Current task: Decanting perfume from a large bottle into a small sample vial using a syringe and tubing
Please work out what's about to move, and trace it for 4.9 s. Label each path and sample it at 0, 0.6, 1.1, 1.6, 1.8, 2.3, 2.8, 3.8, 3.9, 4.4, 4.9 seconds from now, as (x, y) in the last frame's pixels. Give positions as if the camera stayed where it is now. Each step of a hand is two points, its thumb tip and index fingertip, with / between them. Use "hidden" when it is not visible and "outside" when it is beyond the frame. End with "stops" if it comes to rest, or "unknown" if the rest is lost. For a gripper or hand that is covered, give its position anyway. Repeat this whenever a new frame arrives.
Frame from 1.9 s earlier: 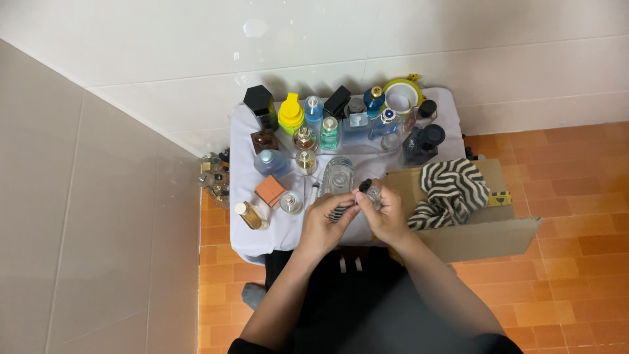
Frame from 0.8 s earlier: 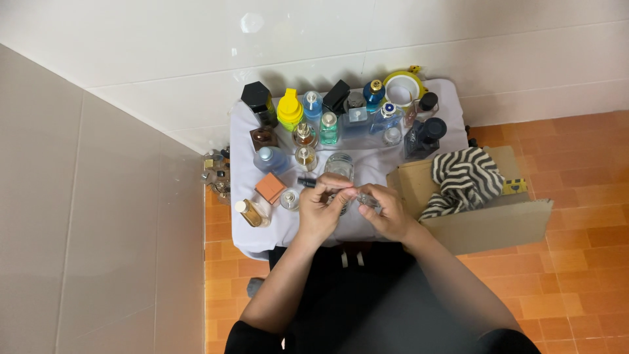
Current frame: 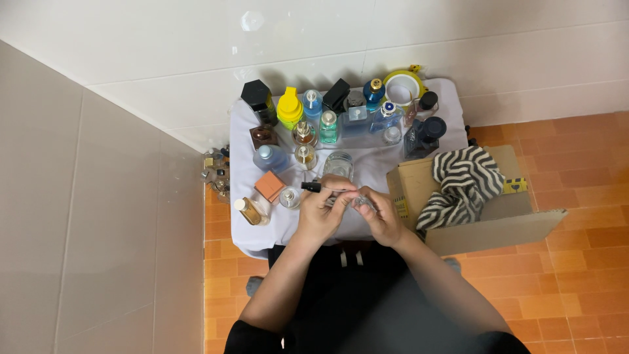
black spray pump with dip tube: (312, 187) (340, 189) (351, 190) (343, 184) (343, 194) (349, 201) (360, 203) stops
left hand: (356, 190)/(356, 187) (368, 200)/(369, 190) (368, 199)/(375, 179) (367, 200)/(356, 160) (365, 204)/(354, 187) (361, 206)/(362, 191) (367, 213)/(371, 194) (361, 203)/(371, 192) stops

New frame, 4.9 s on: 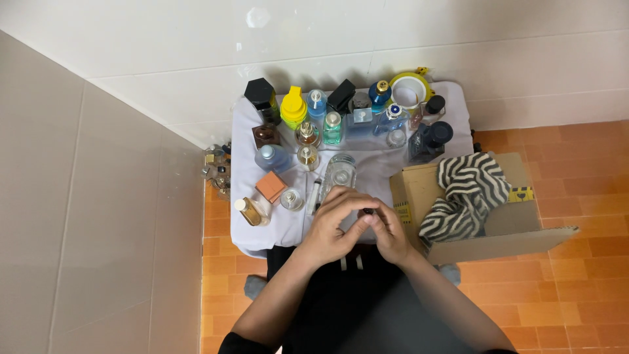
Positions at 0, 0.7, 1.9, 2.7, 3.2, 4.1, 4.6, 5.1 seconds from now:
left hand: (371, 213)/(380, 201) (371, 215)/(382, 205) (371, 212)/(386, 211) (371, 215)/(372, 187) (368, 214)/(370, 188) (378, 219)/(377, 196) (383, 221)/(374, 207) (383, 217)/(384, 215)

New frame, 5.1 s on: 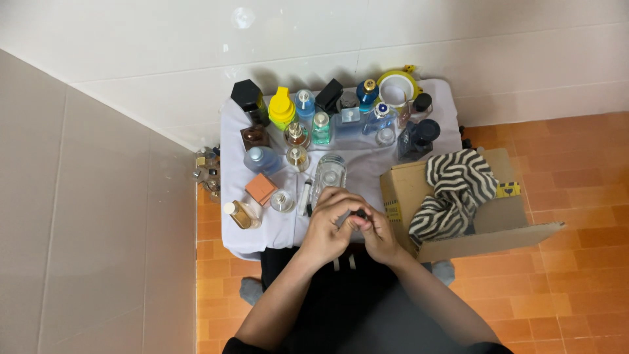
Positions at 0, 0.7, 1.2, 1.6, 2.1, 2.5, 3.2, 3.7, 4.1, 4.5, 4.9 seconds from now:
black spray pump with dip tube: (361, 213) (358, 211) (357, 214) (358, 212) (357, 213) (359, 211) (353, 211) (354, 214) (369, 208) stops
left hand: (369, 216)/(370, 215) (367, 216)/(365, 209) (361, 219)/(364, 216) (366, 218)/(359, 206) (365, 220)/(365, 210) (365, 219)/(369, 215) (363, 216)/(359, 208) (363, 224)/(363, 209) (327, 213)/(332, 210) (320, 229)/(316, 225) (324, 230)/(307, 206)
right hand: (368, 216)/(353, 222) (365, 213)/(355, 222) (365, 219)/(348, 225) (369, 216)/(349, 216) (368, 219)/(353, 225) (370, 219)/(356, 227) (360, 213)/(353, 223) (362, 218)/(352, 228) (375, 214)/(356, 215) (382, 211)/(362, 208) (378, 213)/(359, 211)

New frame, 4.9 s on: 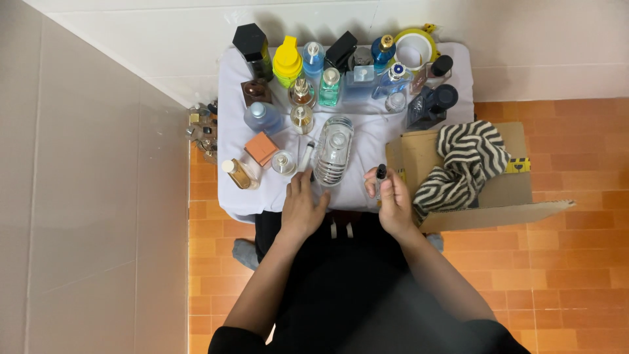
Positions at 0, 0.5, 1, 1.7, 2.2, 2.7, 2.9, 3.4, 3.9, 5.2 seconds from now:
small clear glass sample vial: (379, 188) (375, 186) (376, 186) (373, 186) (376, 178) (372, 173) (378, 173) (384, 172) (381, 170) (361, 183)
black spray pump with dip tube: (381, 171) (378, 170) (379, 170) (375, 170) (383, 161) (384, 164) (390, 162) (396, 164) (393, 164) (362, 174)
large clear ribbed perfume bottle: (334, 151) (334, 151) (334, 151) (335, 150) (334, 152) (343, 142) (351, 141) stops
small black vial cap: (313, 176) (313, 176) (313, 176) (313, 176) (313, 176) (313, 176) (313, 176) hidden hidden (330, 171)
left hand: (326, 195)/(310, 170) (315, 198)/(310, 172) (315, 187)/(315, 151) (316, 186)/(315, 151) (337, 188)/(318, 151) (354, 179)/(328, 148) (357, 179)/(334, 145) (316, 189)/(311, 168) (318, 186)/(316, 171) (335, 178)/(329, 166)
right hand: (388, 179)/(366, 177) (384, 177)/(364, 177) (385, 177)/(364, 176) (383, 177)/(362, 177) (388, 170)/(367, 170) (372, 168)/(367, 165) (358, 165)/(371, 151) (368, 163)/(383, 169) (371, 167)/(376, 170) (361, 178)/(351, 182)

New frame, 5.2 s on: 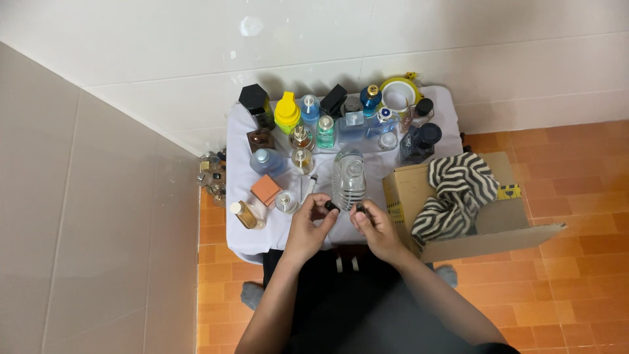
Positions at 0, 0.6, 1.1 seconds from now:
small black vial cap: (331, 206) (352, 207) (357, 217)
left hand: (336, 212)/(330, 201) (354, 211)/(354, 196) (349, 205)/(358, 206)
right hand: (359, 211)/(351, 216) (356, 214)/(355, 228) (357, 219)/(352, 232)

